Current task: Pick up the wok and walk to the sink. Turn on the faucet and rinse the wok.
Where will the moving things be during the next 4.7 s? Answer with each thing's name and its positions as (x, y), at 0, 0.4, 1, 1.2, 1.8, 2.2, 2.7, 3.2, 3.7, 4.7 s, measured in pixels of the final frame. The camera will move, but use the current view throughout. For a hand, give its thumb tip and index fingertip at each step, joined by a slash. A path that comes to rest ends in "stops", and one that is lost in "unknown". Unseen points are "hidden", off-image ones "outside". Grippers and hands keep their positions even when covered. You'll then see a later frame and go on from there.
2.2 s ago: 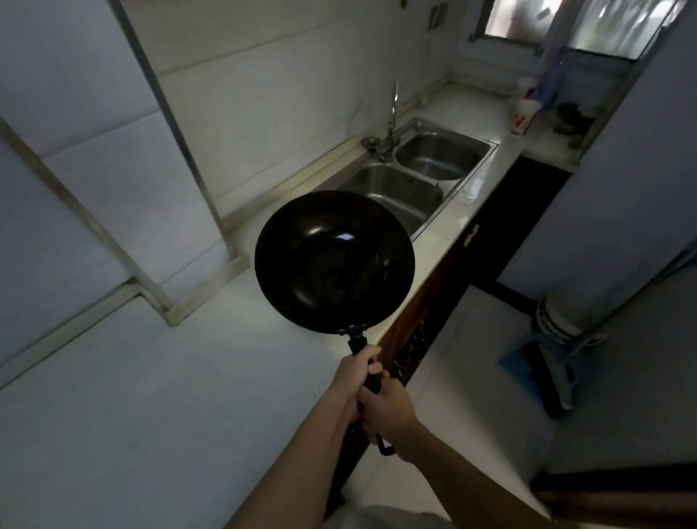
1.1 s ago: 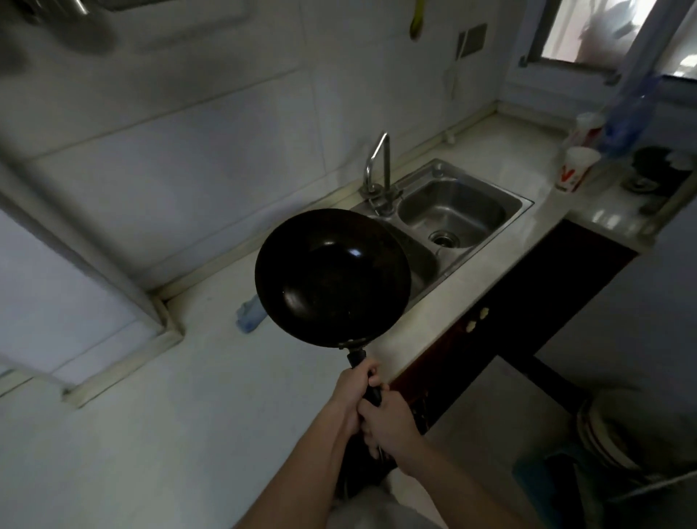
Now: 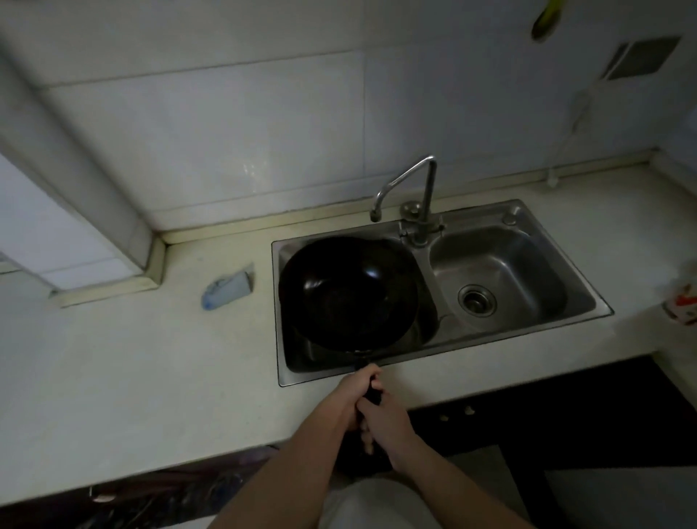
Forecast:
black wok with long handle: (350, 296) (357, 299) (367, 297) (365, 297) (361, 301) (359, 299) (358, 298) (356, 300) (364, 304) (364, 304)
left hand: (380, 376)/(374, 382) (390, 370)/(384, 377) (396, 360)/(406, 376) (395, 358)/(406, 377) (379, 352)/(381, 366) (367, 348)/(368, 357) (375, 345)/(369, 369) (377, 344)/(361, 364) (386, 325)/(377, 339) (432, 239)/(425, 242)
right hand: (361, 404)/(358, 415) (370, 393)/(366, 403) (375, 381)/(374, 382) (374, 381)/(372, 390) (360, 369)/(359, 375) (350, 361)/(349, 367) (355, 365)/(354, 374) (357, 361)/(361, 377) (407, 327)/(405, 344) (447, 223)/(448, 236)

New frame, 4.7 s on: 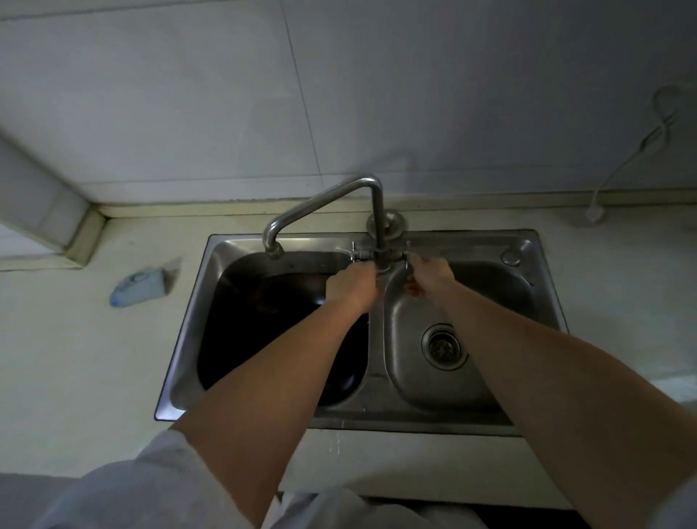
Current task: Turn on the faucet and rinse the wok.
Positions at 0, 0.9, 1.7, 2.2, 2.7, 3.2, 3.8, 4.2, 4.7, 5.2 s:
left hand: (376, 278)/(372, 277) (390, 237)/(379, 228) (298, 224)/(296, 205) (295, 220)/(290, 200) (290, 210)/(288, 192) (295, 221)/(293, 203) stops
right hand: (410, 256)/(409, 271) (404, 253)/(402, 263) (403, 254)/(404, 263) (403, 265)/(402, 265) (400, 267)/(400, 264) (402, 265)/(401, 263) (405, 267)/(403, 260) (403, 265)/(403, 257) (403, 266)/(405, 251) (402, 266)/(405, 252)

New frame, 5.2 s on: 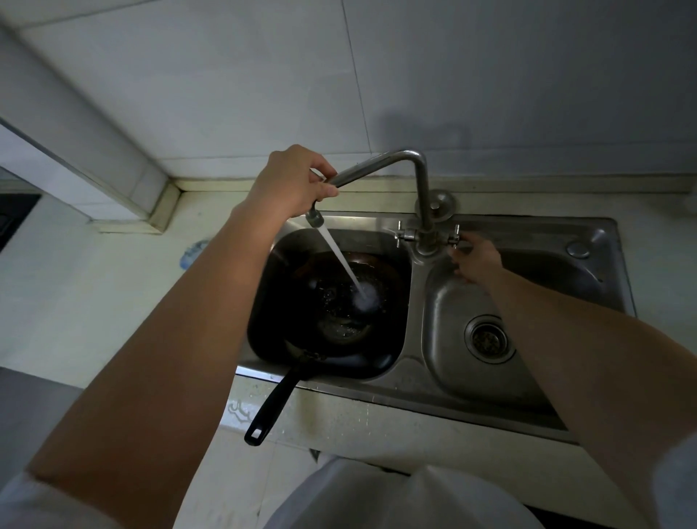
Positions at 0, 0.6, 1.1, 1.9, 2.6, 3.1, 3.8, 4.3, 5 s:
chrome swivel faucet spout: (372, 165) (373, 164) (376, 175) (375, 170) (372, 169) (372, 176) (365, 179) stops
left hand: (338, 192)/(337, 177) (338, 190)/(338, 175) (350, 200)/(345, 186) (346, 197)/(340, 181) (343, 194)/(338, 178) (342, 203)/(338, 186) (281, 307)/(288, 325) (271, 382)/(271, 394) (272, 373)/(279, 396)
right hand: (449, 251)/(454, 236) (448, 253)/(453, 237) (454, 240)/(451, 240) (453, 237)/(451, 237) (454, 239)/(451, 239) (446, 253)/(454, 258) (345, 318)/(335, 350) (276, 384)/(272, 396) (270, 385)/(276, 394)

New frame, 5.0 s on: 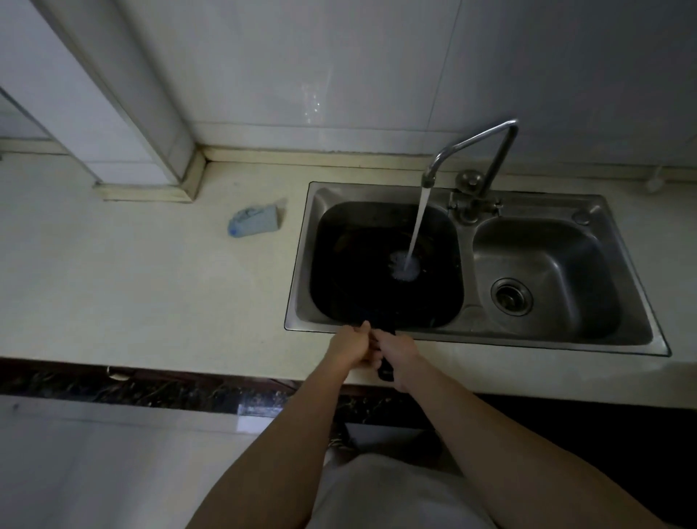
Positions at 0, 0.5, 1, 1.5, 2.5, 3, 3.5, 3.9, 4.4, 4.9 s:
black wok with long handle: (387, 269) (391, 270) (397, 260) (387, 258) (345, 247) (375, 257) (414, 249) (402, 228) (382, 230) (393, 224)
left hand: (365, 322)/(374, 342) (417, 330)/(420, 351) (424, 348)/(424, 365) (417, 348)/(423, 367) (393, 317)/(400, 332) (415, 326)/(416, 342) (449, 334)/(444, 349) (443, 332)/(442, 347) (429, 316)/(432, 333) (446, 321)/(445, 345)
right hand: (369, 331)/(369, 342) (393, 352)/(392, 353) (395, 366)/(392, 361) (396, 372)/(389, 380) (397, 326)/(407, 351) (390, 344)/(393, 345) (423, 358)/(423, 358) (420, 358)/(417, 368) (412, 343)/(411, 356) (428, 355)/(428, 369)

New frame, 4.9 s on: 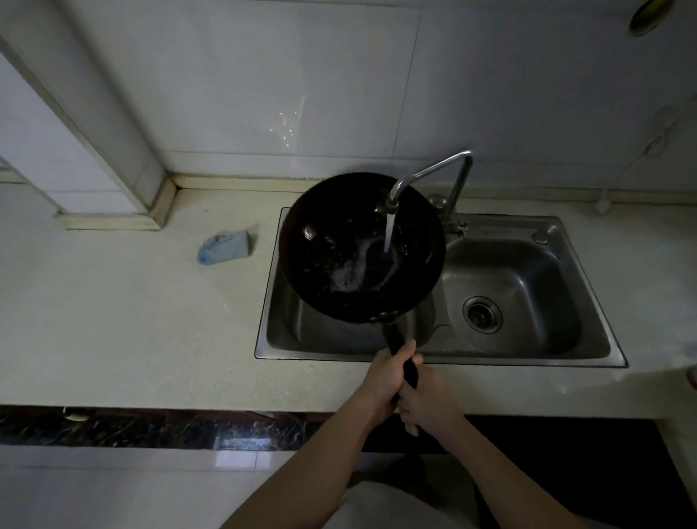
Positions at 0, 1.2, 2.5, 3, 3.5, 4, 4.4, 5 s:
black wok with long handle: (363, 248) (355, 255) (368, 261) (390, 277) (359, 256) (382, 288) (364, 254) (369, 283)
left hand: (413, 344)/(412, 368) (411, 355)/(414, 375) (417, 356)/(415, 374) (433, 357)/(437, 376) (417, 347)/(424, 372) (425, 347)/(432, 371) (413, 343)/(421, 368) (408, 350)/(417, 365)
right hand: (397, 378)/(397, 393) (395, 387)/(392, 399) (401, 393)/(401, 404) (415, 386)/(416, 384) (407, 387)/(406, 397) (405, 383)/(402, 375) (400, 383)/(402, 391) (393, 381)/(393, 375)

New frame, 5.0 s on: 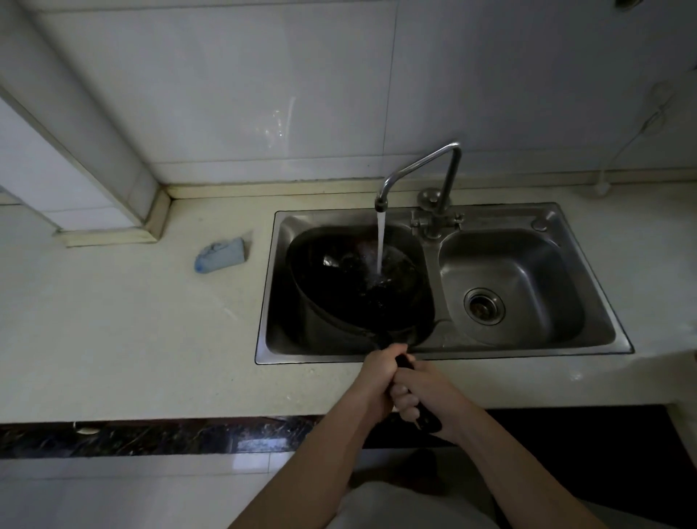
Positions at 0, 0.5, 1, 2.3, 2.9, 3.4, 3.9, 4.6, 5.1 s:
black wok with long handle: (362, 284) (367, 276) (331, 258) (342, 255) (377, 280) (350, 260) (335, 267) (347, 271) (352, 288)
left hand: (406, 349)/(414, 364) (420, 351)/(421, 369) (396, 349)/(402, 366) (406, 351)/(405, 368) (421, 347)/(428, 364) (408, 358)/(411, 373) (379, 338)/(387, 356) (389, 329)/(389, 348) (382, 316)/(382, 332)
right hand: (391, 381)/(389, 375) (404, 383)/(406, 383) (391, 389)/(384, 388) (402, 404)/(393, 400) (404, 384)/(403, 376) (392, 398)/(389, 398) (361, 362)/(383, 379) unknown

